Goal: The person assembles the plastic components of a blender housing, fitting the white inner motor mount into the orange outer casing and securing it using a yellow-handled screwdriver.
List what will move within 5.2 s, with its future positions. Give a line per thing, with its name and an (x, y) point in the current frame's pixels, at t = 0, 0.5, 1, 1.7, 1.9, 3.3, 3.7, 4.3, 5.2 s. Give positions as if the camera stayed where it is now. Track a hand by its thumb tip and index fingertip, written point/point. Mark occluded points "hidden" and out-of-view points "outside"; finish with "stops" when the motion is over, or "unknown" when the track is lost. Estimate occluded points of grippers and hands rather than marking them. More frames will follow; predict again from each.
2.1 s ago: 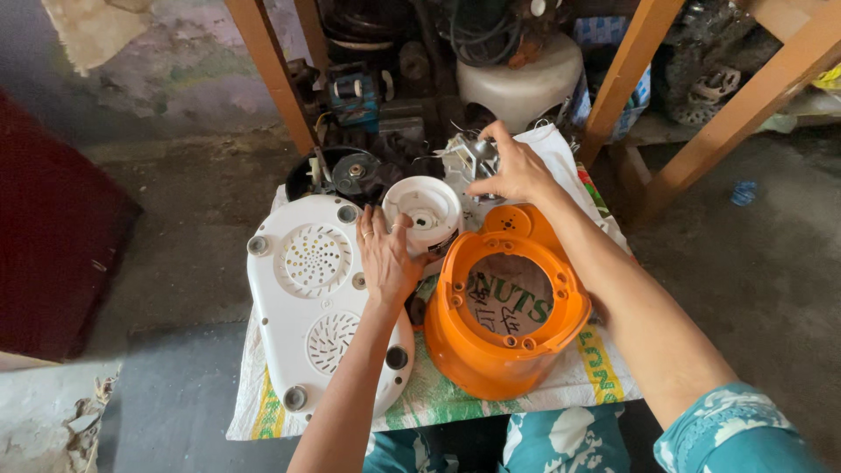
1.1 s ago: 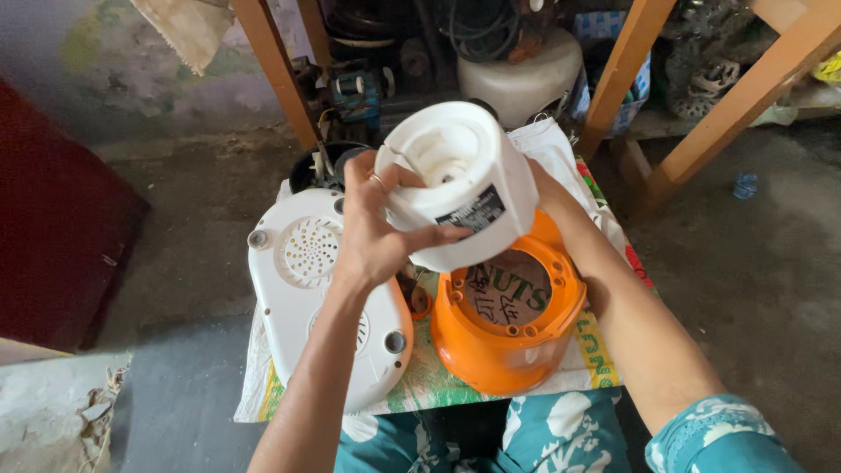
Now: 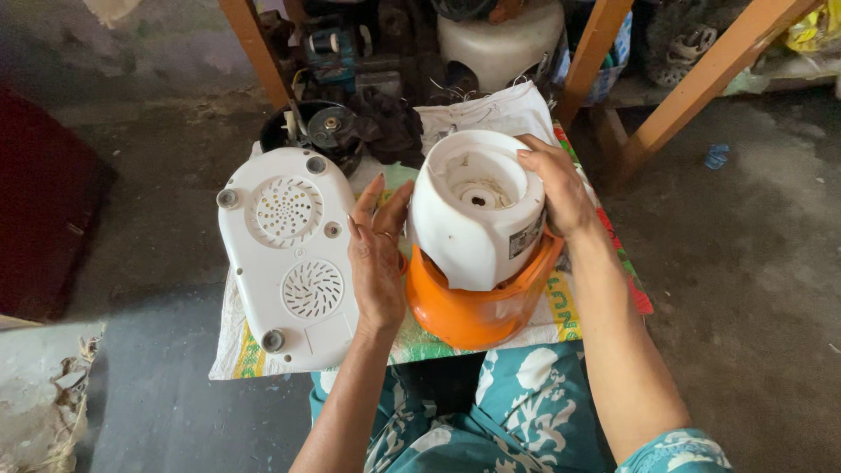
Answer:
white plastic motor mount: (477, 210) (482, 199) (477, 201) (479, 206) (477, 201) (489, 210) (482, 218) (484, 222) (489, 229)
left hand: (353, 227)/(379, 182) (348, 241)/(379, 180) (348, 250)/(377, 194) (357, 252)/(381, 203) (374, 261)/(371, 206) (521, 282)/(411, 204) (529, 280)/(405, 227) (517, 295)/(408, 235) (504, 321)/(408, 223)
right hand: (526, 156)/(494, 150) (533, 140)/(496, 133) (520, 138)/(485, 132) (516, 146)/(477, 139) (509, 139)/(466, 135) (540, 131)/(493, 133) (504, 141)/(463, 146) (504, 144)/(464, 155) (542, 210)/(516, 157)

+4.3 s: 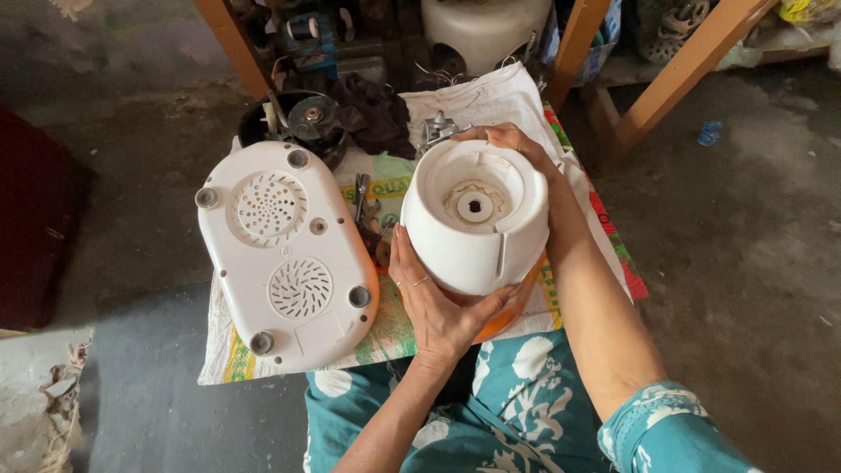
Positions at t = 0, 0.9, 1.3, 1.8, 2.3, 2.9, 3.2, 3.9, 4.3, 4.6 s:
white plastic motor mount: (474, 215) (480, 224) (477, 221) (481, 222) (486, 237) (481, 257) (479, 232) (505, 186) (451, 153) (427, 134)
orange plastic outer casing: (497, 305) (497, 305) (497, 305) (497, 305) (497, 305) (497, 305) (497, 305) (442, 283) (471, 254) (462, 263)
left hand: (510, 290)/(396, 232) (498, 318)/(396, 219) (428, 216)/(383, 163) (436, 200)/(434, 141) (440, 199)/(434, 143) (434, 181)/(425, 143) (434, 204)/(421, 177) (403, 180)/(409, 158) (368, 130)/(379, 115) (337, 125)/(357, 119)
right hand: (493, 133)/(453, 145) (534, 204)/(506, 147) (534, 200)/(508, 150) (573, 140)/(572, 31) (432, 169)/(444, 79) (405, 196)/(406, 107) (583, 149)/(540, 137) (601, 210)/(553, 184) (550, 194)/(506, 166) (517, 151)/(487, 160)

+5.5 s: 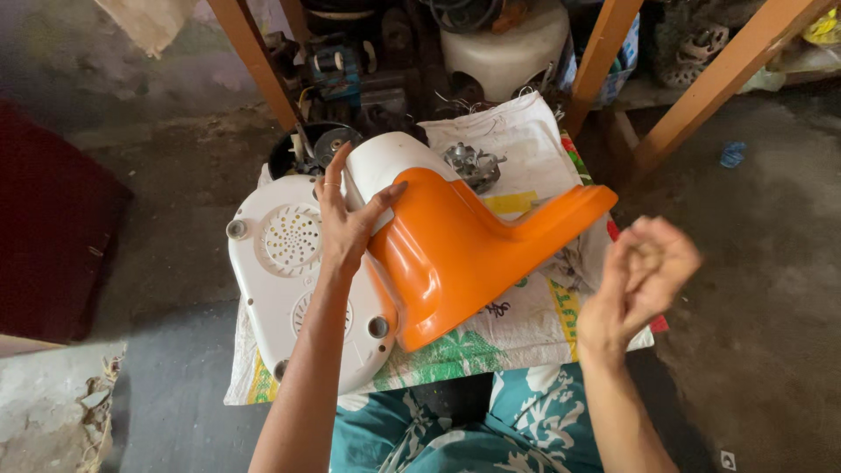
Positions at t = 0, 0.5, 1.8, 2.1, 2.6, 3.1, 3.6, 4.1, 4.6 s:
white plastic motor mount: (388, 164) (395, 177) (454, 305) (452, 302) (442, 312) (427, 312) (423, 316) (420, 316) (421, 323)
orange plastic outer casing: (467, 252) (530, 227) (490, 190) (490, 193) (481, 206) (475, 194) (472, 195) (466, 200) (470, 205)
white vented base plate: (306, 280) (306, 280) (306, 280) (306, 280) (297, 306) (294, 314) (253, 165) (313, 190) (316, 207)
left hand: (397, 190)/(349, 147) (386, 199)/(378, 179) (401, 264)/(426, 272) (418, 309)/(420, 302) (279, 323)/(217, 318) (254, 332)/(248, 315) (246, 203)/(235, 195) (325, 222)/(318, 213) (339, 250)/(324, 248)
right hand: (614, 240)/(641, 225) (470, 234)/(472, 184) (363, 232)/(416, 235) (370, 225)/(417, 222) (407, 277)/(408, 217) (427, 288)/(426, 253) (418, 300)/(430, 267) (419, 299)/(420, 261) (419, 304)/(423, 268)

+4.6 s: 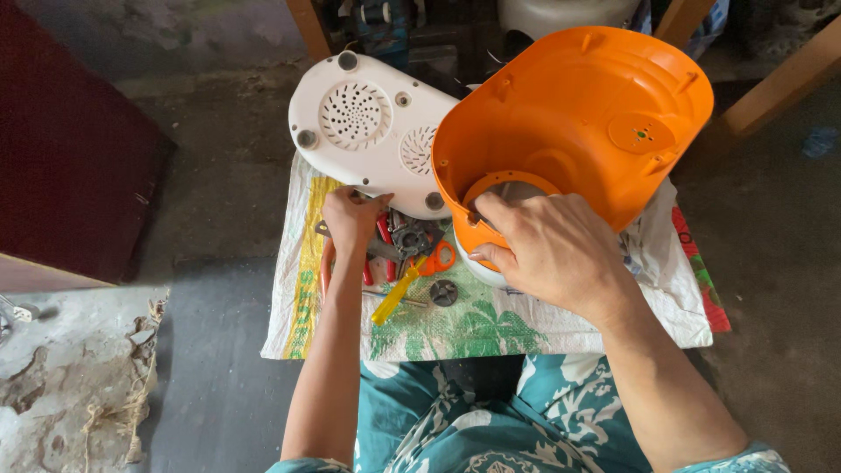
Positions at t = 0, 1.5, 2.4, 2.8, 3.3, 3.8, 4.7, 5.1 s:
white plastic motor mount: (484, 269) (483, 268) (486, 268) (485, 267) (484, 268) (484, 269) (488, 264) (505, 263)
yellow-handled screwdriver: (398, 290) (398, 290) (398, 290) (408, 292) (439, 287) (429, 303) stops
dark grey metal bracket: (414, 239) (414, 239) (422, 236) (427, 242) stops
flat metal strip: (360, 243) (360, 243) (360, 243) (356, 240) (363, 244) (350, 243) (350, 238) (351, 214)
left hand: (388, 198)/(373, 195) (386, 229)/(385, 223) (382, 233)/(385, 233) (391, 244)/(389, 249) (426, 289)/(431, 258) (400, 249)/(389, 244) (392, 243)/(387, 244) (408, 198)/(406, 193)
right hand: (484, 249)/(492, 213) (479, 253)/(491, 212) (480, 255)/(494, 215) (477, 253)/(494, 219) (478, 258)/(492, 213) (474, 259)/(489, 210) (472, 255)/(491, 215) (478, 218)/(478, 163)

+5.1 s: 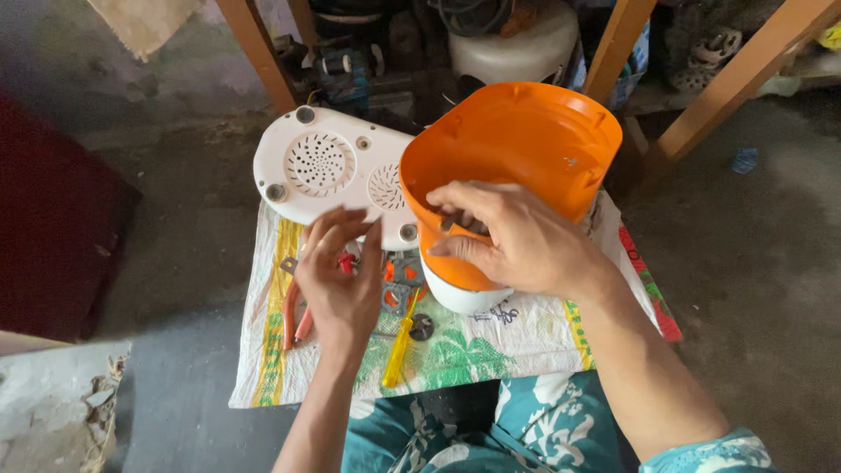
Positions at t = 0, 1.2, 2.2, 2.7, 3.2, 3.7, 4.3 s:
white plastic motor mount: (463, 293) (466, 253) (468, 253) (463, 256) (468, 256) stops
orange plastic outer casing: (510, 171) (501, 186) (525, 199) (521, 200) (527, 199) (528, 201) (523, 204)
left hand: (372, 238)/(370, 233) (481, 285)/(450, 298) (509, 324)/(475, 340) (509, 319)/(477, 335) (515, 324)/(487, 339) (508, 316)/(481, 333) (500, 324)/(473, 337)
right hand: (434, 254)/(431, 203) (472, 211)/(460, 209) (484, 206)/(487, 211) (494, 207)/(495, 210) (476, 204)/(482, 207) (471, 215)/(493, 219) (462, 217)/(487, 224)

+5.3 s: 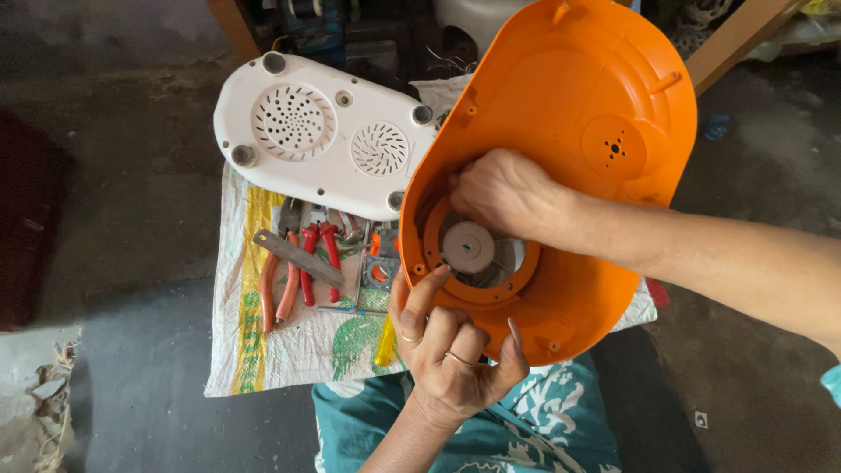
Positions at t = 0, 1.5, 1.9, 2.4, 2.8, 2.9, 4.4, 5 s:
white plastic motor mount: (473, 250) (471, 259) (465, 261) (463, 261) (466, 259) (468, 257) (451, 288) (458, 301)
orange plastic outer casing: (547, 181) (531, 186) (518, 192) (513, 186) (521, 185) (522, 187) (511, 158) (512, 155)
left hand: (511, 325)/(478, 343) (499, 326)/(465, 344) (468, 342)/(444, 352) (473, 342)/(451, 356) (469, 331)/(442, 343) (465, 332)/(440, 341) (330, 295)/(320, 285) (334, 247)/(336, 237)
right hand: (468, 202)/(483, 203) (457, 209)/(473, 211) (452, 212)/(469, 217) (442, 215)/(464, 219) (452, 204)/(463, 205) (460, 193)/(472, 188) (440, 207)/(403, 121) (424, 256)/(400, 222)

